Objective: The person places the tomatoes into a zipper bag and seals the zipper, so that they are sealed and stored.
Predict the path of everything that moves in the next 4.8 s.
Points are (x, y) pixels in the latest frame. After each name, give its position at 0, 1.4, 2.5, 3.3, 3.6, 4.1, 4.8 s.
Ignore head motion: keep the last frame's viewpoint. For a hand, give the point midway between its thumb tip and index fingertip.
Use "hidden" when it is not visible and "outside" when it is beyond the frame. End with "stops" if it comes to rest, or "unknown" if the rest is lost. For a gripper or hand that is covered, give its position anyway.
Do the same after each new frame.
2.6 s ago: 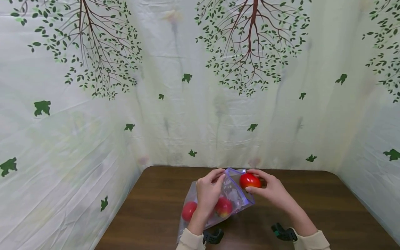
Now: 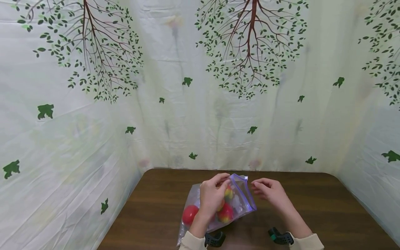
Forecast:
clear zipper bag with purple seal: (219, 207) (220, 213) (222, 216) (224, 218) (224, 217) (226, 213) (229, 205)
red and yellow tomato: (229, 194) hidden (230, 202) (230, 202) (230, 202) (233, 198) (236, 195)
left hand: (225, 178) (243, 198) (250, 220) (253, 226) (259, 237) (261, 241) (252, 231)
right hand: (246, 183) (246, 188) (248, 189) (248, 187) (249, 187) (253, 185) (257, 185)

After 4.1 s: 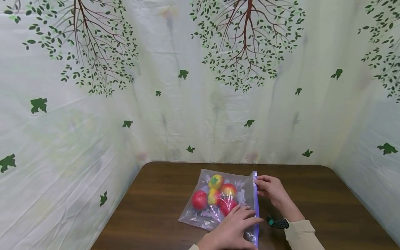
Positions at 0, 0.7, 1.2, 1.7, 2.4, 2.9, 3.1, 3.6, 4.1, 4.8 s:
clear zipper bag with purple seal: (222, 206) (225, 198) (228, 196) (229, 200) (230, 202) (230, 202) (230, 201) (229, 202) (227, 203) (223, 204)
red and yellow tomato: (229, 191) (232, 188) (236, 187) (237, 190) (237, 190) (237, 190) (237, 190) (237, 190) (237, 190) (233, 193)
left hand: (255, 233) (247, 223) (246, 223) (247, 230) (247, 181) (253, 173) (254, 172) (252, 174) (250, 175) (245, 176)
right hand: (249, 179) (252, 179) (256, 178) (257, 179) (257, 177) (256, 177) (255, 176) (252, 178) (250, 178) (245, 177)

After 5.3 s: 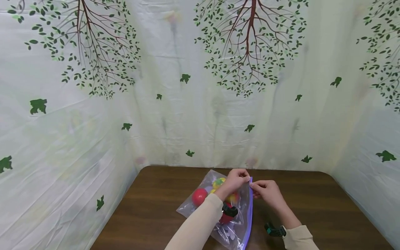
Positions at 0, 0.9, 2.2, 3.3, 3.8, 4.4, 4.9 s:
right hand: (244, 185) (243, 189) (241, 200) (242, 210) (243, 213) (242, 211) (241, 210)

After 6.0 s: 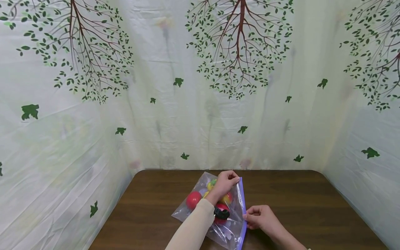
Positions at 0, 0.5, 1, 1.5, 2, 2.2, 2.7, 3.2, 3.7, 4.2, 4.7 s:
left hand: (234, 178) (233, 179) (233, 179) (233, 179) (232, 178) (232, 177) (230, 176) (229, 176) (227, 175) (225, 173) (223, 172)
right hand: (237, 216) (237, 218) (237, 221) (237, 223) (237, 224) (238, 225) (238, 227) (239, 231) (240, 234) (242, 239) (244, 235)

